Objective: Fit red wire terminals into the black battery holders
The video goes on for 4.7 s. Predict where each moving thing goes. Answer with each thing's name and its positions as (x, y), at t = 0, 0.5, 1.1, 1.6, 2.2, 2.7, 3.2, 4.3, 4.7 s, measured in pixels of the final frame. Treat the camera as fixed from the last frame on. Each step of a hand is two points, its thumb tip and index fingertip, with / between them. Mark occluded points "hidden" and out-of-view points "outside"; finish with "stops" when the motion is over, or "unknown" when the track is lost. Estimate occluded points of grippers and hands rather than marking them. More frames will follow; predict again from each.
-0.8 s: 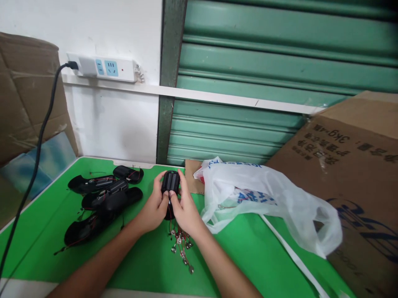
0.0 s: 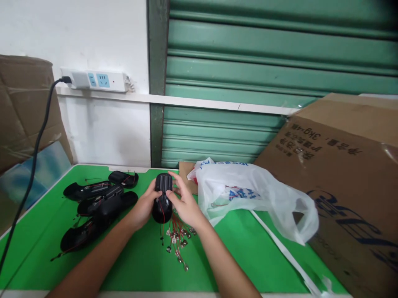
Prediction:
black battery holder: (163, 197) (163, 198) (163, 199) (164, 198) (157, 194) (156, 193) (154, 192) (160, 196) (160, 197)
left hand: (163, 190)/(165, 178) (163, 193)/(167, 178) (166, 196)/(168, 178) (167, 195)/(169, 177) (158, 190)/(158, 178) (154, 188)/(156, 179) (152, 190)/(153, 179) (161, 185)/(164, 191) (160, 185)/(162, 191)
right hand: (167, 190)/(167, 173) (166, 192)/(166, 175) (167, 192)/(167, 175) (168, 192)/(168, 175) (183, 187)/(178, 193) (174, 194)/(173, 200) (175, 203)/(172, 200) (169, 187)/(169, 186) (168, 188)/(167, 190)

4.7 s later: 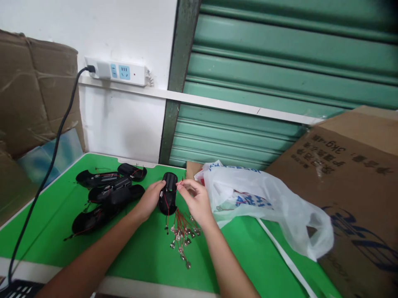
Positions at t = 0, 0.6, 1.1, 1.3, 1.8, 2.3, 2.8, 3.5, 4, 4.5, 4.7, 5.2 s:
red wire with metal terminals: (177, 185) (174, 189) (172, 191) (171, 192) (170, 191) (170, 192) (170, 193) (170, 193) stops
right hand: (178, 185)/(176, 186) (180, 190)/(174, 193) (176, 190)/(173, 193) (174, 190)/(171, 191) (173, 189)/(170, 191) (173, 190)/(169, 192) (173, 191)/(169, 194) (172, 192)/(167, 194) (171, 191)/(166, 192) (173, 191)/(170, 193) stops

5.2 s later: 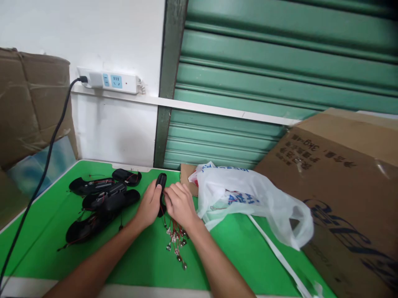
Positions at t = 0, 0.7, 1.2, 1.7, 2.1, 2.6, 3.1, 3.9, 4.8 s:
left hand: (160, 184)/(165, 184) (159, 183)/(163, 180) (160, 192)/(162, 177) (161, 193)/(162, 177) (162, 194)/(164, 180) (162, 198)/(164, 179) (164, 193)/(166, 180) (161, 184)/(167, 179) (163, 188)/(168, 180)

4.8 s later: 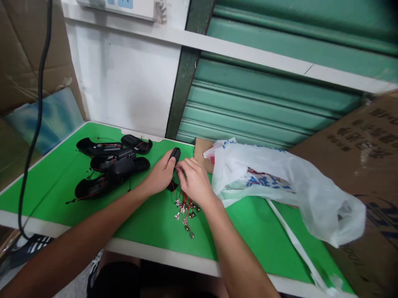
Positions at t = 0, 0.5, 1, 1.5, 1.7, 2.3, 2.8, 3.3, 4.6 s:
left hand: (174, 156)/(180, 150) (175, 154)/(180, 148) (175, 153)/(179, 146) (175, 153)/(180, 145) (178, 154)/(181, 144) (179, 155)/(182, 142) (179, 154)/(181, 142) (178, 157)/(179, 143) (182, 160)/(179, 143)
right hand: (179, 168)/(176, 172) (180, 166)/(177, 170) (182, 164)/(178, 165) (182, 165)/(180, 168) (182, 165)/(180, 170) (184, 165)/(182, 173) (183, 164)/(179, 171) (182, 164)/(178, 170) (183, 161)/(186, 142)

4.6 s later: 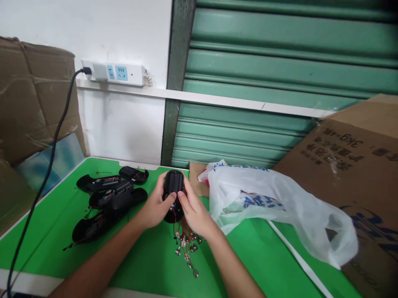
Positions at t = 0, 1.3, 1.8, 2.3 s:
right hand: (178, 190)/(180, 171) (178, 192)/(176, 181) (177, 191)/(175, 180) (182, 190)/(184, 186)

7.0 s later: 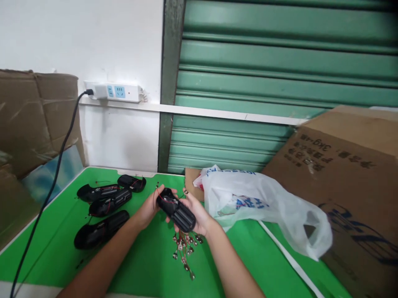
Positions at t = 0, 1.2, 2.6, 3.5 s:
black battery holder: (176, 210) (171, 209) (168, 202) (168, 202)
red wire with metal terminals: (184, 193) (186, 192) (174, 201) (172, 201)
left hand: (163, 183)/(175, 192) (172, 190)/(181, 202) (166, 186)/(169, 189) (164, 186)/(169, 189)
right hand: (181, 190)/(167, 203) (180, 190)/(178, 189) (172, 197)/(176, 200) (173, 199)/(169, 200)

